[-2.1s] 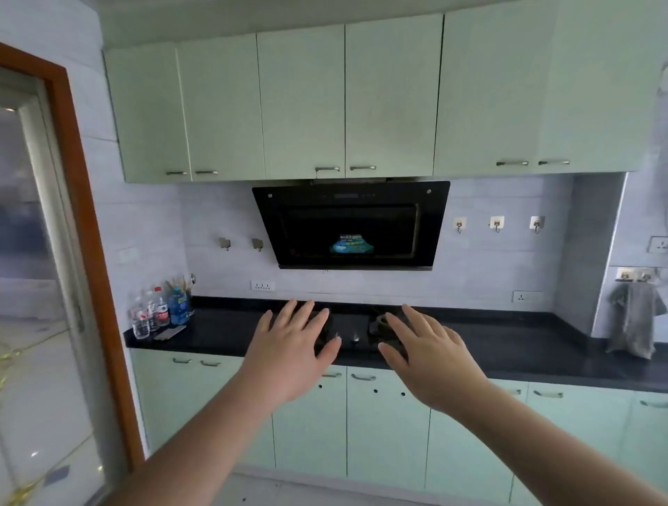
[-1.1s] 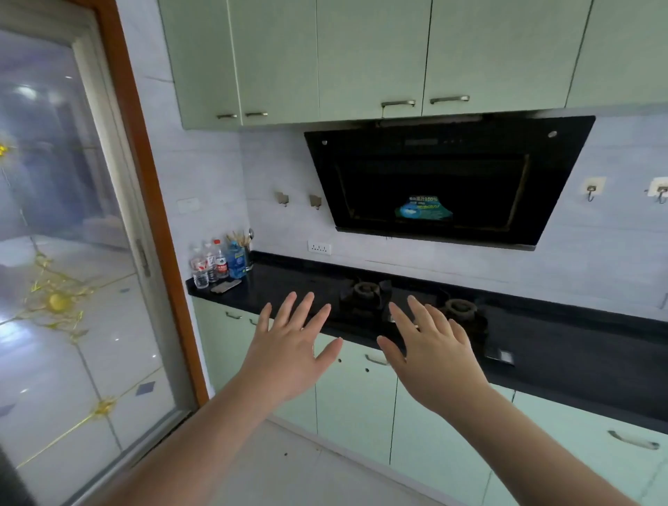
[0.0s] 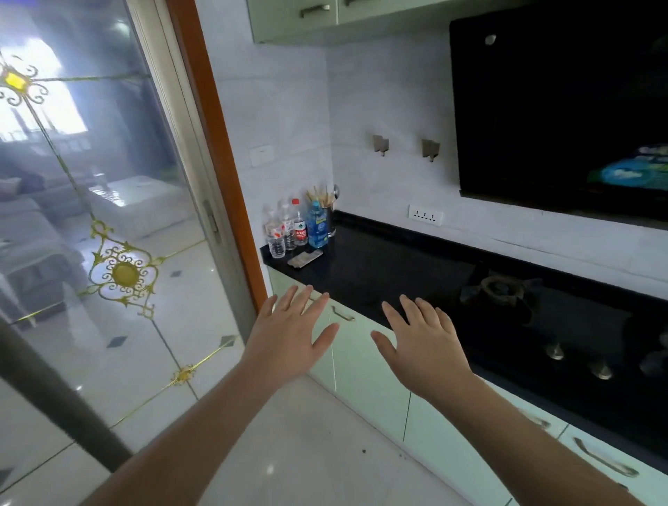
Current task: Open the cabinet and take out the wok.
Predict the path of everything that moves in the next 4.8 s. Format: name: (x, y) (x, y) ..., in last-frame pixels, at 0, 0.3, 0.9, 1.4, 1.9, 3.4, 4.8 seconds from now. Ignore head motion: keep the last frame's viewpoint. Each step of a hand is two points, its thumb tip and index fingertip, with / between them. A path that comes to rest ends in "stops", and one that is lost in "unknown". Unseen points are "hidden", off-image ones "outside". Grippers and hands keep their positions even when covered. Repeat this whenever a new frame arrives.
pale green cabinet door: (322, 355) (322, 355) (322, 355) (322, 355) (322, 355) (275, 279) (262, 306)
pale green cabinet door: (367, 378) (367, 378) (367, 378) (367, 378) (367, 378) (363, 357) (380, 410)
left hand: (338, 320)/(330, 286) (330, 314)/(321, 290) (285, 303)/(286, 283) (299, 297)/(302, 282) (307, 307)/(309, 297) (291, 307)/(286, 322) (257, 324)/(256, 317)
right hand: (374, 327)/(384, 295) (350, 315)/(360, 287) (306, 305)/(318, 287) (311, 313)/(322, 300) (315, 310)/(327, 301) (310, 313)/(321, 337) (341, 415)/(358, 409)

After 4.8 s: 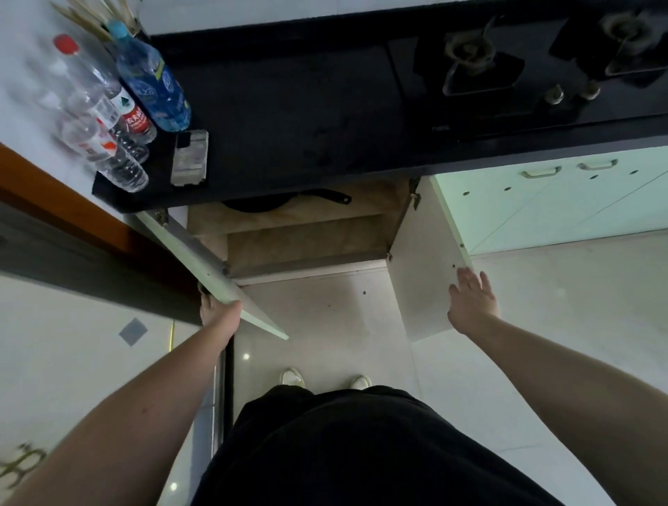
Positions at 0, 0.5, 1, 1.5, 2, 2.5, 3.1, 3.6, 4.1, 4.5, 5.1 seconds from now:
pale green cabinet door: (211, 273) (192, 291) (173, 295) (177, 288) (172, 291) stops
left hand: (235, 300)/(214, 293) (164, 351)/(162, 353) (95, 373)/(95, 364) (107, 359)/(111, 341) (217, 294)/(215, 279) (297, 246)/(292, 215) (297, 231)/(291, 209) (313, 224)/(308, 205) (322, 213)/(315, 198) (314, 209)/(311, 196) (298, 209)/(316, 211)
right hand: (457, 303)/(453, 282) (307, 320)/(306, 297) (246, 335)/(248, 304) (240, 336)/(245, 298) (267, 298)/(285, 260) (321, 245)/(335, 210) (316, 236)/(333, 210) (329, 226)/(342, 203) (328, 211)/(337, 189) (332, 202)/(335, 186) (324, 222)/(332, 216)

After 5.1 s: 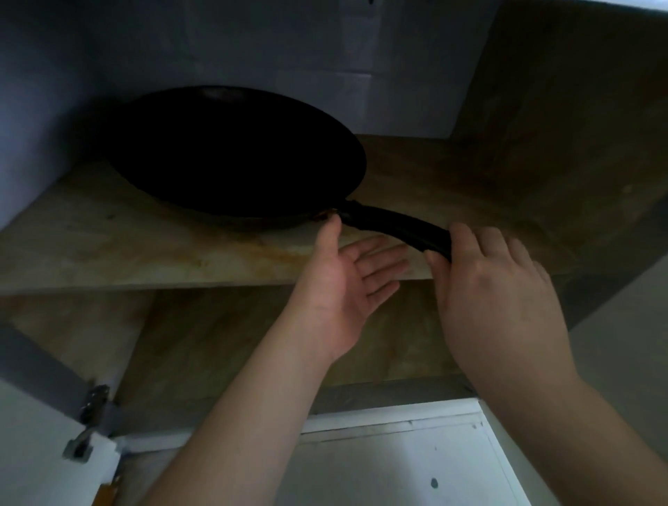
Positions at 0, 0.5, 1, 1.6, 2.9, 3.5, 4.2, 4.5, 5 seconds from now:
black wok with long handle: (238, 152) (253, 146) (264, 145) (275, 148) (361, 136) hidden hidden hidden hidden
left hand: (340, 217)/(388, 237) (350, 230)/(391, 252) (343, 265)/(353, 265) (356, 282)/(347, 308) outside unknown
right hand: (436, 255)/(452, 243) (356, 311)/(361, 314) (306, 365)/(297, 364) (333, 390)/(321, 406) unknown

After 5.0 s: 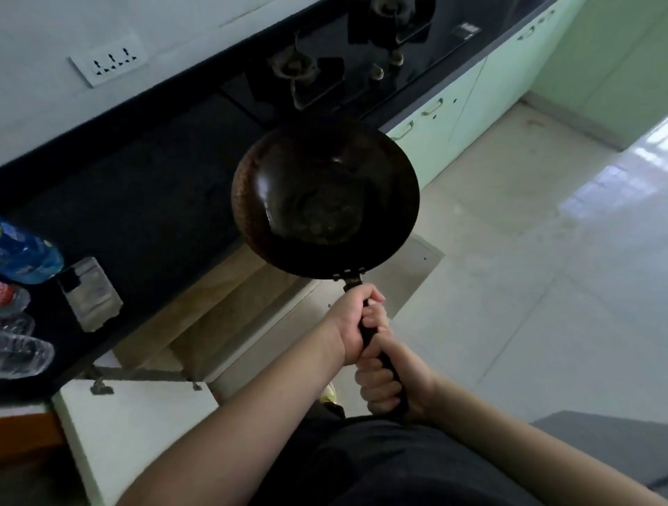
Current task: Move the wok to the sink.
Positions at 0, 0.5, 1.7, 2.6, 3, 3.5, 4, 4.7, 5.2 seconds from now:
black wok with long handle: (326, 198) (425, 153) outside outside outside outside outside outside outside
left hand: (386, 303)/(364, 307) (448, 270)/(428, 263) outside outside outside outside outside outside outside
right hand: (362, 359)/(382, 365) (411, 306)/(432, 317) (667, 234)/outside outside outside outside outside outside outside

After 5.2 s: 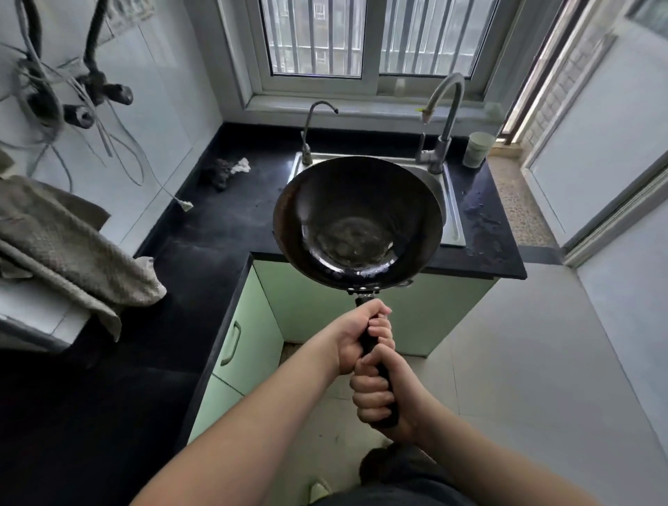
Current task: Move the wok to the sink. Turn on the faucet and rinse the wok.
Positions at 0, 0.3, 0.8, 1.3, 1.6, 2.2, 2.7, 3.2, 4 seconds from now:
black wok with long handle: (358, 222) (375, 192) (378, 172) (360, 172) (367, 179) (370, 185) (370, 189) (369, 190) (390, 193)
left hand: (393, 315)/(372, 319) (401, 268)/(386, 267) (399, 227)/(389, 221) (379, 221)/(368, 212) (381, 224)/(371, 214) (380, 228)/(373, 225) (371, 213)/(389, 247) (371, 227)/(368, 226) (377, 230)/(374, 229)
right hand: (362, 363)/(381, 374) (378, 294)/(393, 298) (383, 230)/(397, 232) (358, 211)/(367, 214) (358, 208)/(366, 215) (355, 215)/(357, 218) (378, 215)/(351, 235) (409, 209)/(398, 222) (440, 155)/(436, 149)

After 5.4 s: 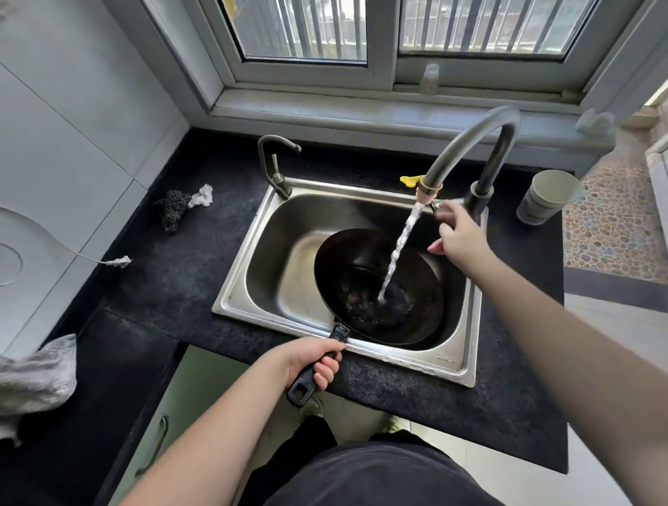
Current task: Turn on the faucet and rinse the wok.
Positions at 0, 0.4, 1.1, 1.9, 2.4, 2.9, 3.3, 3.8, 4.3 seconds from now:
black wok with long handle: (378, 287) (382, 289) (348, 298) (321, 289) (314, 283) (316, 284) (326, 271) (325, 258) (329, 258)
left hand: (346, 348)/(336, 356) (347, 351)/(338, 359) (331, 348)/(322, 362) (310, 376)/(309, 370) (303, 382)/(291, 386) (299, 376)/(291, 375) (297, 394)/(295, 397) (303, 404)/(296, 412) (306, 406)/(297, 412)
right hand: (446, 227)/(443, 203) (411, 335)/(397, 340) (349, 343)/(329, 361) (305, 334)/(286, 359) (294, 342)/(282, 353) (284, 330)/(290, 346) (285, 343)/(289, 356) (287, 356)/(289, 360) (300, 358)/(300, 361)

